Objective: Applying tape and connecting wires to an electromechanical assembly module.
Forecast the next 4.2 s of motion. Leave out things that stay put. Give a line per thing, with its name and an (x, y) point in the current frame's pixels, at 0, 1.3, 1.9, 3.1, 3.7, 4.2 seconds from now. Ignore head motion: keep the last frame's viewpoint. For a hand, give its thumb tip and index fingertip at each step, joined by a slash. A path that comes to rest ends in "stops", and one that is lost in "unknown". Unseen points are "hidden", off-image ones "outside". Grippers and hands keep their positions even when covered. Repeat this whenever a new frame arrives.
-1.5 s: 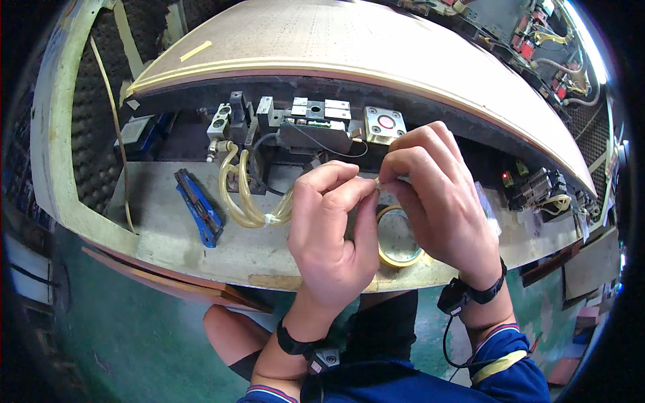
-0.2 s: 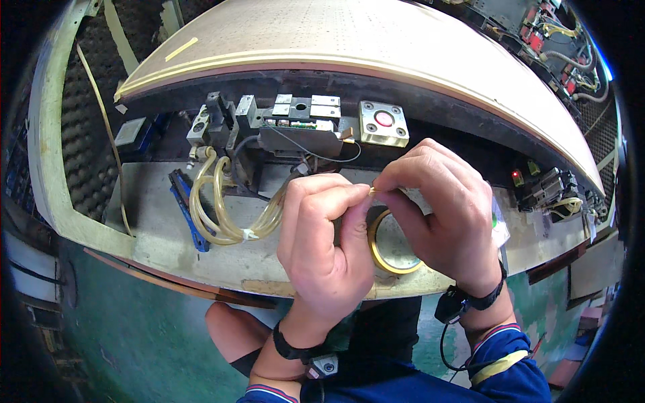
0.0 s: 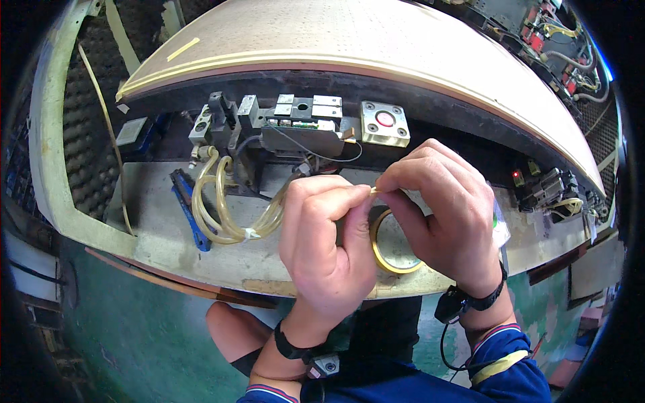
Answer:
left hand: (366, 196)/(359, 190) (347, 204)/(342, 176) (361, 199)/(342, 208) (354, 198)/(354, 189) (367, 201)/(362, 184) (357, 198)/(352, 181)
right hand: (390, 191)/(391, 185) (383, 191)/(381, 180) (395, 190)/(400, 172) (385, 189)/(388, 179) (385, 194)/(389, 183) (384, 186)/(384, 165)

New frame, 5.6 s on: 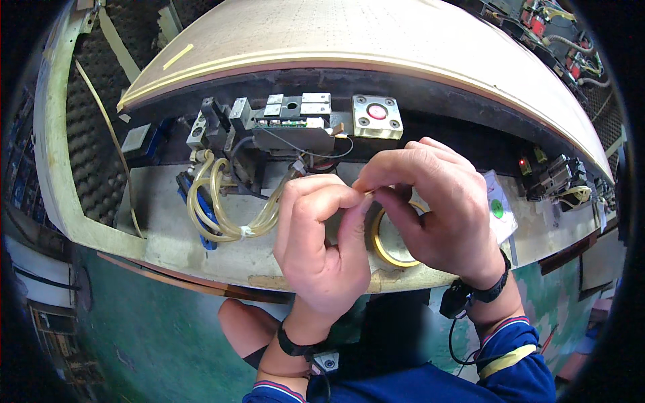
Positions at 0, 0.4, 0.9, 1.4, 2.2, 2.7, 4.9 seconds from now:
small strip of yellow tape: (368, 192) (360, 193) (357, 196) (365, 201) (351, 187) (357, 183) (353, 194)
left hand: (365, 193)/(350, 190) (353, 195)/(344, 195) (357, 200)/(346, 198) (352, 203)/(351, 199) (347, 191)/(339, 186) (337, 192)/(341, 185) (347, 199)/(337, 198)
right hand: (382, 191)/(371, 179) (378, 194)/(372, 180) (375, 193)/(369, 186) (375, 197)/(368, 184) (369, 193)/(364, 175) (363, 189)/(362, 172) (375, 196)/(375, 192)

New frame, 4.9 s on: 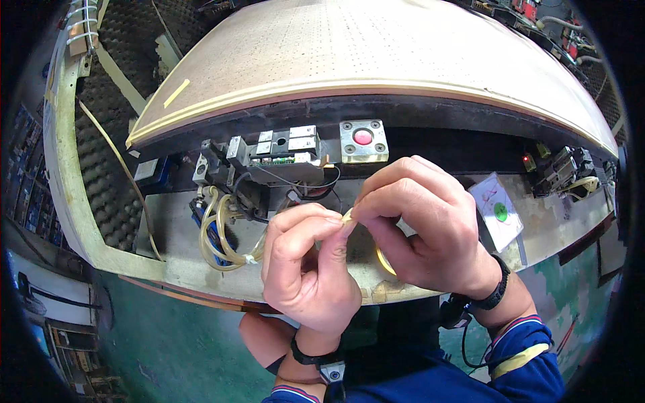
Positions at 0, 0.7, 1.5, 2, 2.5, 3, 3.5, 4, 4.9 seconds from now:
small strip of yellow tape: (348, 217) (353, 209) (360, 211) (367, 211) (366, 206) (349, 215) (348, 219) (351, 218) (341, 205)
left hand: (344, 221)/(332, 222) (347, 217)/(346, 213) (359, 215)/(337, 197) (358, 210)/(355, 204) (341, 215)/(343, 210) (349, 216)/(328, 221) (349, 222)/(335, 226) (345, 221)/(339, 219) (333, 211)/(329, 201)
right hand: (370, 216)/(366, 214) (371, 213)/(366, 203) (372, 207)/(371, 197) (378, 209)/(377, 195) (362, 213)/(361, 193) (366, 215)/(367, 209) (368, 215)/(369, 206) (363, 215)/(367, 205) (358, 211)/(356, 198)

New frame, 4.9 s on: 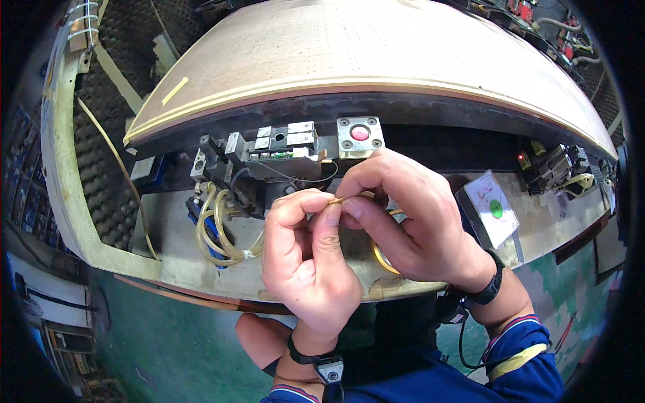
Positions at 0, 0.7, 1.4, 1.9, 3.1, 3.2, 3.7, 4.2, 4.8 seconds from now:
small strip of yellow tape: (338, 200) (335, 214) (338, 203) (343, 206) (353, 210) (351, 210) (350, 217) stops
left hand: (329, 207)/(325, 197) (335, 215)/(324, 214) (329, 212)/(325, 201) (343, 210)/(320, 207) (340, 211)/(339, 205) (340, 211)/(340, 206) (336, 216)/(335, 212) (338, 220)/(336, 218) (341, 220)/(335, 220)
right hand: (354, 207)/(352, 194) (357, 212)/(354, 203) (358, 202)/(349, 194) (364, 203)/(351, 197) (362, 208)/(355, 193) (360, 210)/(356, 197) (361, 220)/(365, 211) (365, 221)/(370, 217) (368, 221)/(372, 217)

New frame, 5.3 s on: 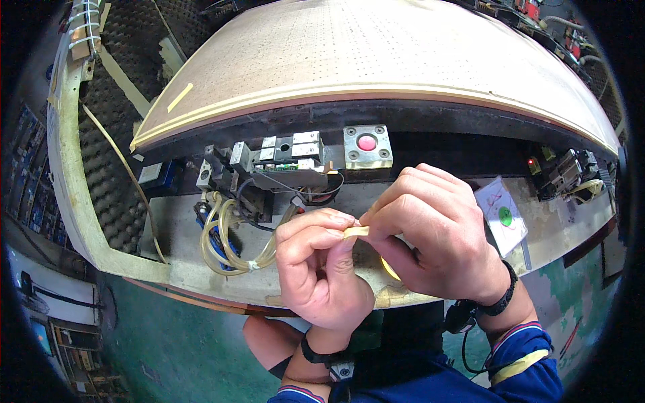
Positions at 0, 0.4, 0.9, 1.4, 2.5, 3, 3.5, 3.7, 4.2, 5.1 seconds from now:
small strip of yellow tape: (357, 232) (365, 221) (365, 210) (357, 208) (356, 214) (350, 212) (352, 210) (353, 214) (354, 214) (362, 214)
left hand: (352, 229)/(338, 235) (349, 226)/(344, 227) (345, 213)/(340, 202) (346, 214)/(334, 213) (343, 217)/(347, 210) (345, 220)/(327, 205) (347, 220)/(331, 207) (341, 221)/(327, 209) (341, 220)/(332, 214) (360, 218)/(347, 215)
right hand: (375, 232)/(392, 231) (369, 226)/(375, 210) (370, 219)/(359, 199) (373, 212)/(355, 197) (372, 218)/(367, 206) (368, 218)/(360, 200) (375, 215)/(366, 202) (372, 218)/(365, 201) (369, 217)/(361, 202) (377, 220)/(374, 205)

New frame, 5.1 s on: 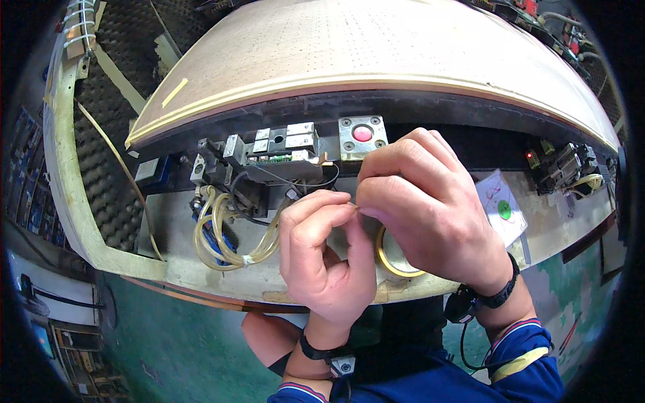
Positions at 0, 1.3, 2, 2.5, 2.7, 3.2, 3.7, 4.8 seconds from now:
small strip of yellow tape: (357, 209) (345, 215) (347, 208) (345, 205) (346, 205) (346, 210) stops
left hand: (354, 212)/(340, 209) (343, 215)/(333, 218) (334, 214)/(325, 202) (341, 216)/(311, 194) (342, 215)/(319, 195) (343, 215)/(322, 211) (343, 217)/(331, 214) (355, 212)/(330, 192)
right hand: (372, 214)/(369, 198) (365, 213)/(360, 205) (361, 210)/(351, 191) (363, 204)/(350, 185) (364, 203)/(353, 185) (367, 208)/(350, 197) (366, 210)/(351, 201) (373, 207)/(359, 195)

